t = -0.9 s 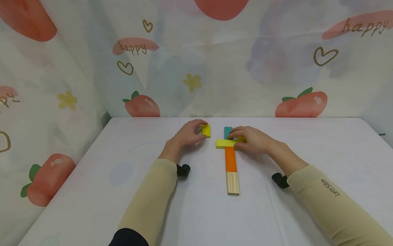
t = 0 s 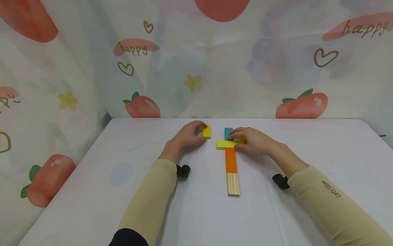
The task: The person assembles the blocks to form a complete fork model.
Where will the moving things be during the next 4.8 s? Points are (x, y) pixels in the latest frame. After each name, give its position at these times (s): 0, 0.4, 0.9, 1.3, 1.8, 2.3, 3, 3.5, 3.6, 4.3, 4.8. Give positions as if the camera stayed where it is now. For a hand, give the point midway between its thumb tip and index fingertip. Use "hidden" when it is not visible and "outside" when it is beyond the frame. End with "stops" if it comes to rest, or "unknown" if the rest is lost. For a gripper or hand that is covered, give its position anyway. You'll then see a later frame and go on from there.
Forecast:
small yellow block: (206, 132) (207, 131) (208, 132) (210, 132) (214, 132) (216, 133) stops
left hand: (213, 132) (213, 132) (215, 132) (217, 132) (220, 133) stops

